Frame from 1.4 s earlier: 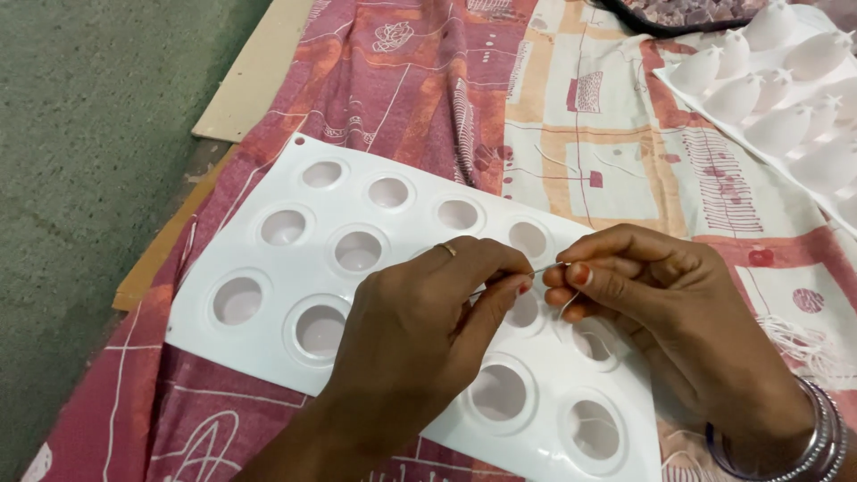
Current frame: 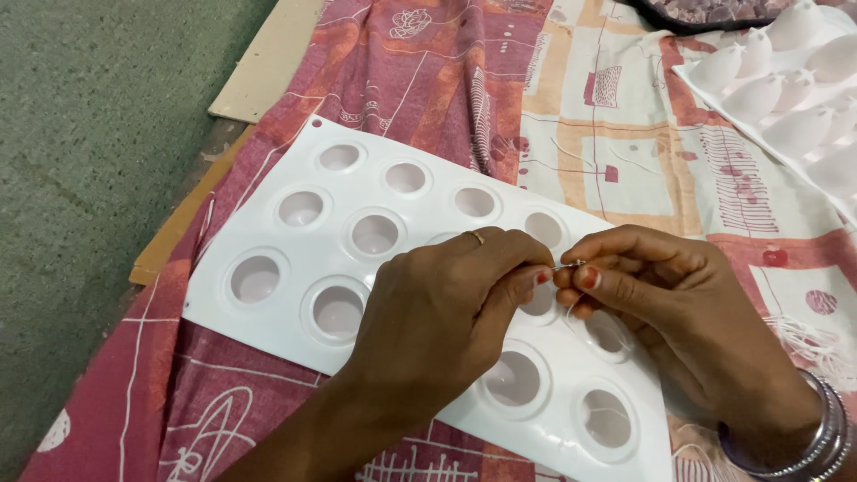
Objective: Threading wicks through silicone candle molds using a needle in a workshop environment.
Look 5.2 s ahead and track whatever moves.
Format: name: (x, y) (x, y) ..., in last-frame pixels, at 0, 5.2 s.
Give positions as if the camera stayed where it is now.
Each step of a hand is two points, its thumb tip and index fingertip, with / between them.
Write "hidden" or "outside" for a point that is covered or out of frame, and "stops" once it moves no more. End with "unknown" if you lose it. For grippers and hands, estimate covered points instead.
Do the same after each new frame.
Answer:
white silicone mold with round cavities: (450, 265) (426, 303)
left hand: (538, 276)/(540, 263) (673, 374)/(632, 333)

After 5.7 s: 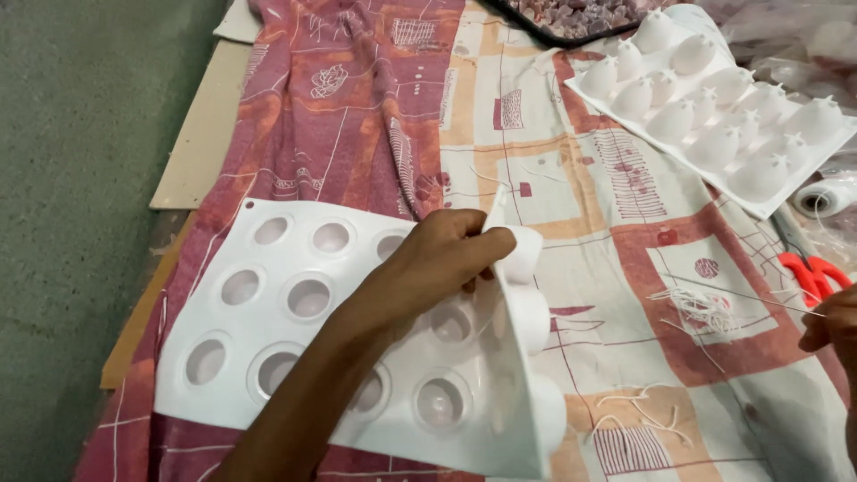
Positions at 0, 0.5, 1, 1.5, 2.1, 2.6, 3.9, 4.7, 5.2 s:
long metal needle: hidden hidden (627, 237) (619, 227) (620, 227) (592, 230) (566, 226) (544, 239) (511, 232)
short white wick: hidden hidden (685, 241) (675, 244) (670, 241) (650, 243) (611, 246) (591, 263) hidden
left hand: (515, 246)/(497, 271) (505, 229)/(507, 249) (492, 228)/(502, 227) (487, 226)/(498, 218) (485, 224)/(500, 225) (490, 221)/(497, 232) (493, 224)/(480, 219) (499, 237)/(495, 218) (497, 234)/(498, 216)

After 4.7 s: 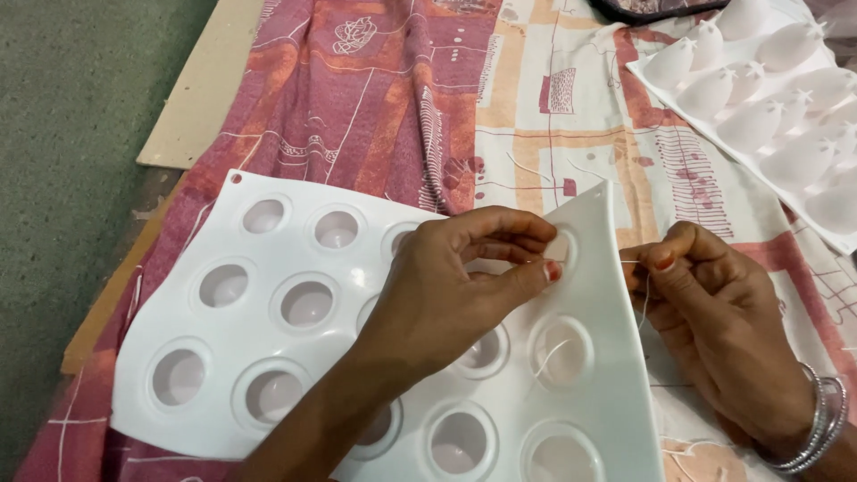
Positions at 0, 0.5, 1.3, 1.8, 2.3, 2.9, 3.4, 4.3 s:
long metal needle: (589, 261) (560, 257) (616, 295) (587, 289) (594, 286) (667, 254) (659, 262) (650, 261)
left hand: (552, 267)/(545, 239) (547, 261)/(550, 240) (603, 291)/(601, 277) (605, 313)/(617, 245) (575, 320)/(577, 267) (572, 313)/(571, 280) (577, 275)/(578, 243) (562, 254)/(564, 255)
right hand: (665, 253)/(652, 267) (625, 260)/(619, 272) (611, 311)/(615, 272) (599, 303)/(599, 276) (618, 294)/(620, 274) (726, 233)/(727, 236) (719, 239)/(718, 237) (706, 241)/(700, 238)

